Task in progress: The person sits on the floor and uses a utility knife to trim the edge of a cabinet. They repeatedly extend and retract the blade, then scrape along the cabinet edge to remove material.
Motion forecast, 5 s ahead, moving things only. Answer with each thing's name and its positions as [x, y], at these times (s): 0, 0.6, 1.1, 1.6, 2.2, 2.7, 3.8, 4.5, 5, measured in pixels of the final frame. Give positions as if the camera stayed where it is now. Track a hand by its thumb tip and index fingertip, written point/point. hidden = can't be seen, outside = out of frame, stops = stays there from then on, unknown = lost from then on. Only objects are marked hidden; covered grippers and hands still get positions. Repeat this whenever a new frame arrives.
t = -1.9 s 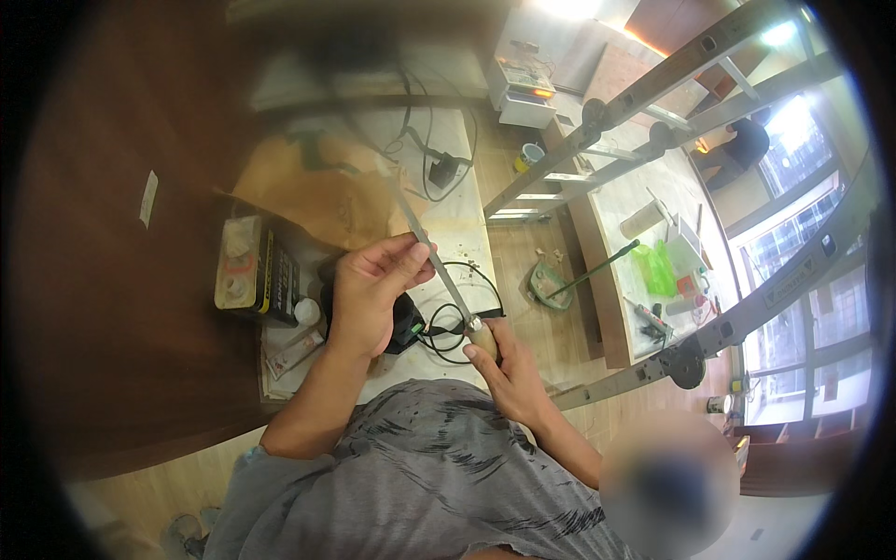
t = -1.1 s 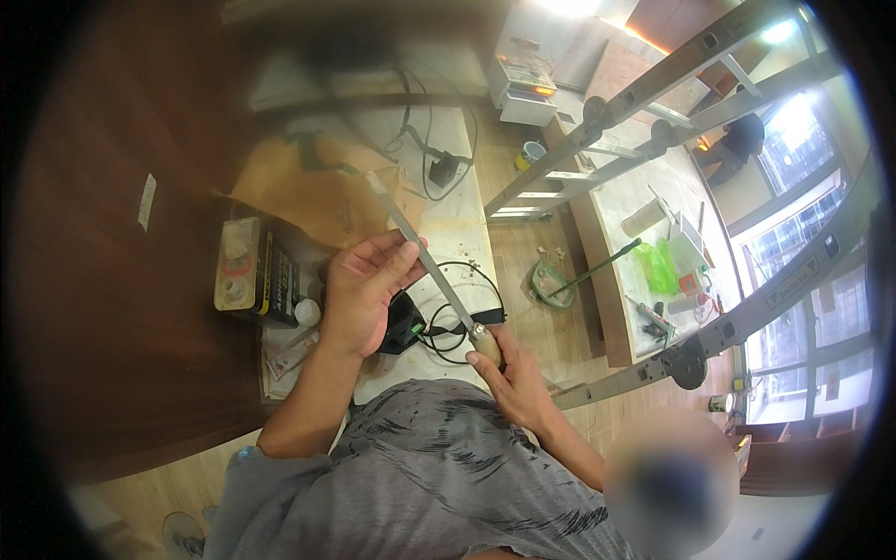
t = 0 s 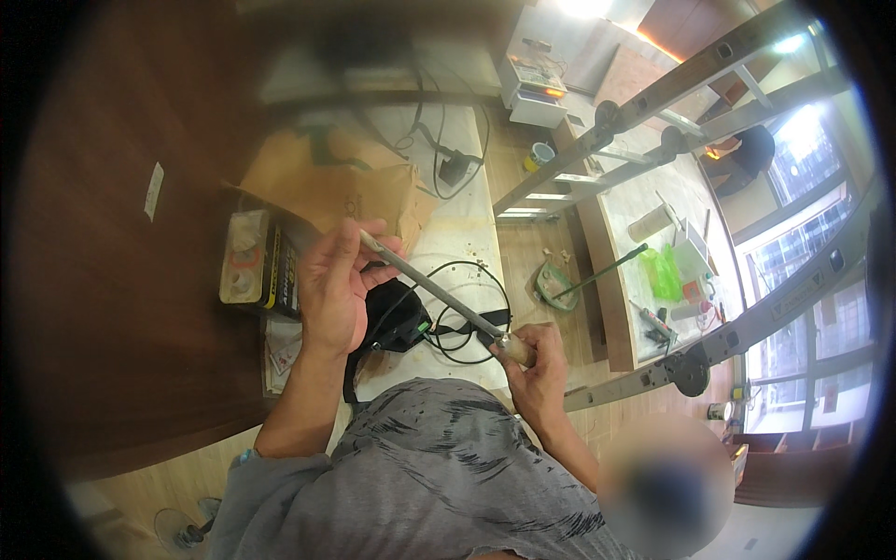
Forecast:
metal file with wooden handle: [444, 297] [457, 301] [457, 301] [461, 308] [467, 308] [469, 307] [482, 314] [519, 271] [476, 231]
left hand: [342, 226]/[375, 226] [351, 232]/[392, 234] [359, 234]/[390, 231] [363, 240]/[376, 231] [364, 243]/[372, 235] [399, 275]/[382, 244] [417, 293]/[399, 259] [359, 307]/[361, 301] [344, 340]/[344, 367]
right hand: [500, 351]/[518, 335] [524, 346]/[541, 334] [512, 350]/[532, 338] [499, 361]/[522, 342] [508, 355]/[532, 338] [528, 350]/[547, 331] [549, 340]/[568, 334] [538, 317]/[557, 304] [495, 262]/[504, 256]

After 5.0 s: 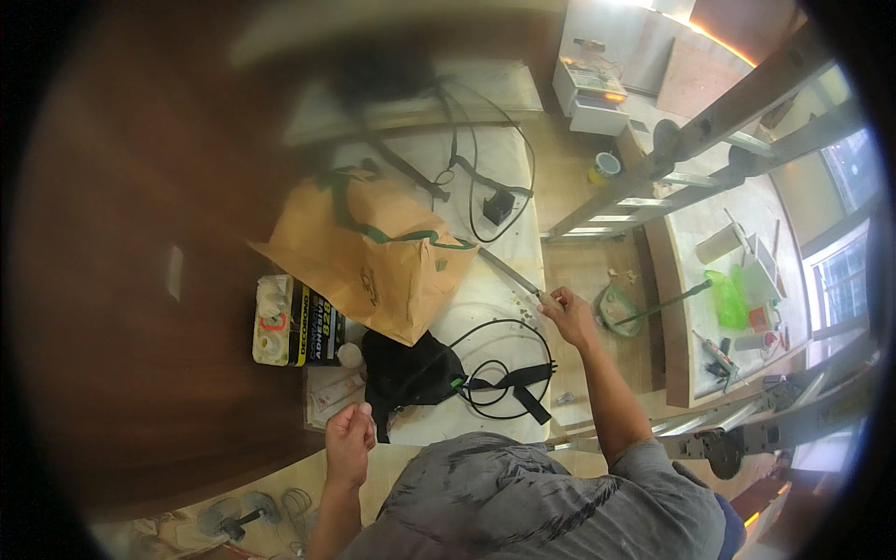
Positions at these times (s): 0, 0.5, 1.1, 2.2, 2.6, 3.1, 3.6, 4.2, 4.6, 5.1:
metal file with wooden handle: [521, 279] [503, 278] [508, 280] [508, 280] [508, 280] [508, 280] [508, 280] hidden hidden hidden
left hand: [365, 405]/[364, 429] [392, 431]/[388, 438] unknown
right hand: [541, 310]/[553, 302] [526, 298]/[536, 283] [564, 473]/[569, 470] [571, 530]/[573, 523] [563, 518]/[565, 508] [561, 513]/[564, 506] [514, 522]/[516, 516] [483, 543]/[489, 539] [493, 541]/[496, 539] [552, 535]/[556, 531]

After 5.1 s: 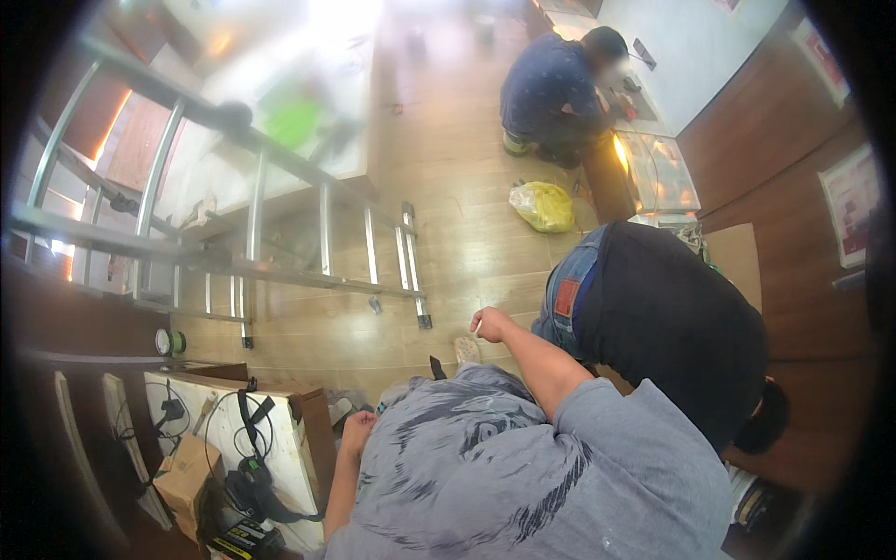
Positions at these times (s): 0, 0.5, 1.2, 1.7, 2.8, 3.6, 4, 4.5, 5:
left hand: [377, 418]/[377, 419] [369, 378]/[368, 382] [375, 257]/[373, 263] [364, 196]/[363, 203] [360, 61]/[357, 66] [390, 27]/[387, 32] outside outside outside
right hand: [478, 337]/[474, 331] [472, 309]/[468, 302] [528, 252]/[528, 245] [523, 181]/[520, 179] [487, 64]/[490, 65] [512, 13]/[512, 14] [495, 8]/[497, 12] outside outside

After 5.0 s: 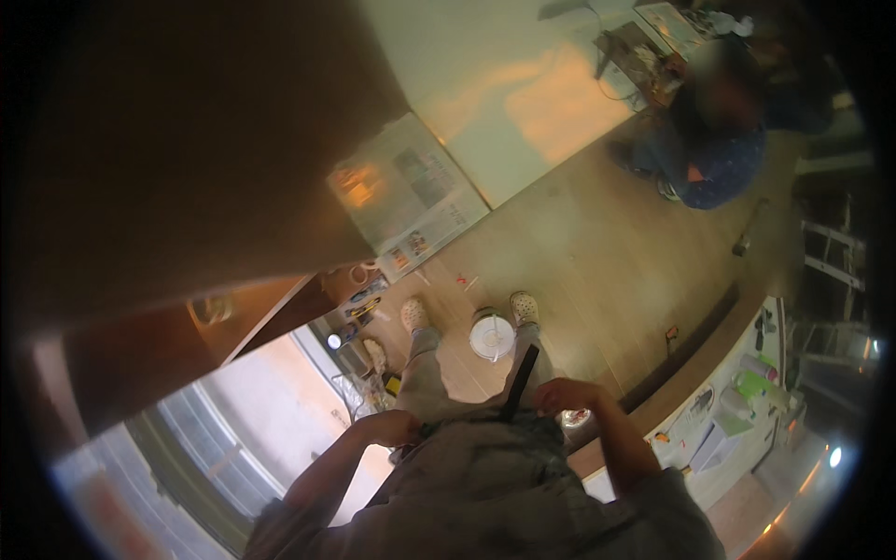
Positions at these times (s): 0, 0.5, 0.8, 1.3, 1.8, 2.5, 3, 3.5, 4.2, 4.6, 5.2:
green paint can with white lid: [491, 335] [491, 335] [485, 337] [457, 351] [443, 348] stops
left hand: [420, 444]/[416, 440] [444, 348]/[437, 341] [444, 344]/[440, 339] [454, 340]/[453, 336] [452, 319]/[454, 312] [465, 325]/[465, 318] [464, 319]/[465, 313] [444, 298]/[442, 293] [346, 277]/[342, 274] [354, 272]/[354, 271] [414, 323]/[412, 322]
right hand: [541, 413]/[538, 411] [509, 341]/[514, 317] [492, 353]/[484, 327] [471, 374]/[455, 359] [472, 321]/[466, 306] [463, 358]/[466, 362] [465, 320]/[459, 313] [479, 281]/[466, 266] [469, 279]/[462, 268] [486, 272]/[480, 261] [491, 268]/[488, 259]

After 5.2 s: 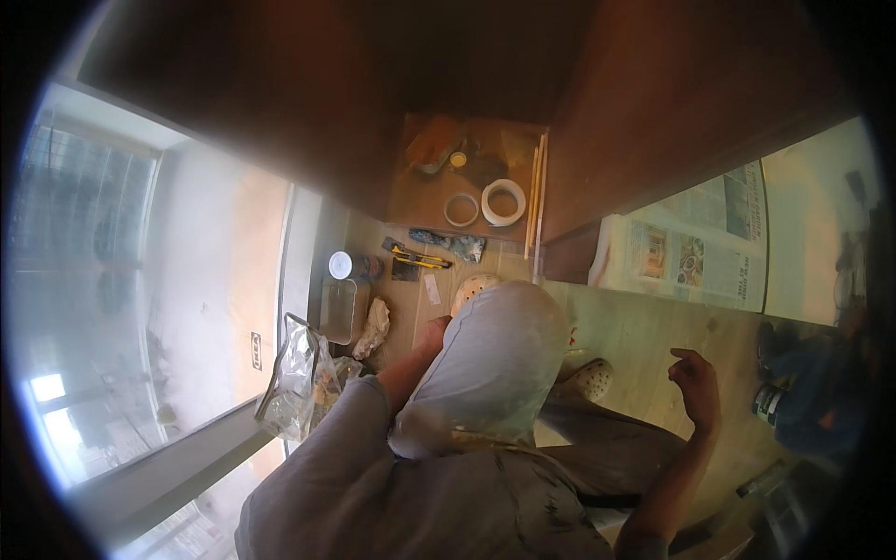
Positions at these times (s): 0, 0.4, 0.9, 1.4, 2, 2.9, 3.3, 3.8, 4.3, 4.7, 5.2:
yellow and gray utility knife: [419, 256] [419, 256] [417, 265] [434, 247] [755, 390] [776, 372] [772, 373] [767, 369] [764, 369] [763, 381] [763, 377]
left hand: [457, 326]/[453, 322] [431, 290]/[429, 273] [430, 271]/[431, 266] [386, 229]/[376, 201] [723, 283]/[711, 273] [700, 304]/[703, 292] [699, 308]/[700, 294] [708, 303]/[711, 282] [693, 319]/[701, 292] [683, 319]/[706, 297] [689, 318]/[711, 294]
right hand: [674, 371]/[674, 355] [671, 379]/[672, 362] [658, 387]/[661, 373] [642, 375]/[637, 359] [697, 358]/[690, 312] [711, 345]/[695, 326] [712, 345]/[694, 325] [708, 336]/[692, 320] [702, 354]/[696, 304] [723, 346]/[691, 323] [724, 349]/[694, 307]

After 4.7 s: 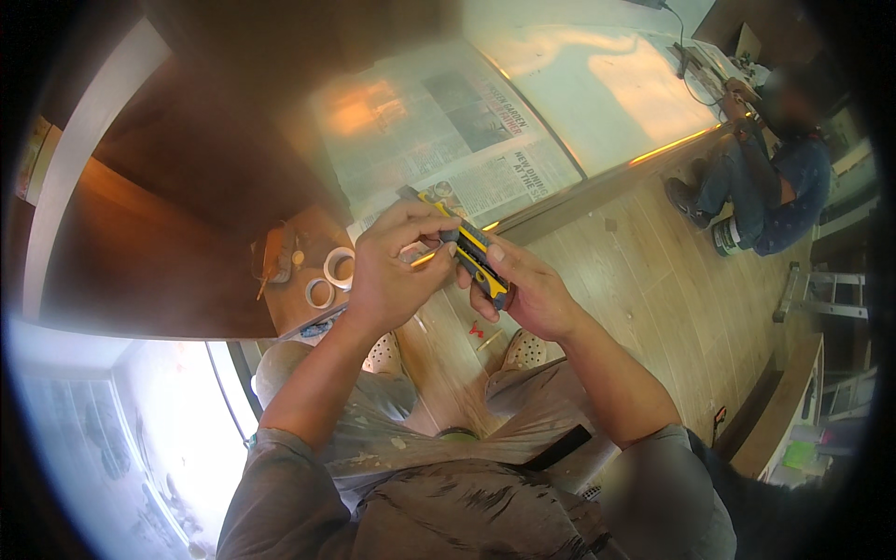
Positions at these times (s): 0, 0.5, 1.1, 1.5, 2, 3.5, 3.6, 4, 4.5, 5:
yellow and gray utility knife: [461, 244] [458, 240] [459, 240] [463, 240] [455, 222] [460, 235] [461, 233] [459, 229] [460, 229] [465, 246]
left hand: [452, 254]/[452, 222] [453, 249]/[451, 216] [462, 254]/[439, 224] [459, 252]/[452, 219] [455, 245]/[442, 218] [451, 254]/[438, 227] [451, 253]/[436, 226] [450, 250]/[434, 224] [450, 252]/[433, 226] [476, 272]/[465, 239]
right hand: [494, 244]/[455, 251] [495, 246]/[453, 238] [504, 243]/[455, 233] [502, 243]/[457, 231] [478, 266]/[460, 211] [473, 285]/[462, 213] [472, 284]/[462, 211] [471, 285]/[463, 208] [479, 276]/[461, 210] [493, 264]/[475, 247]

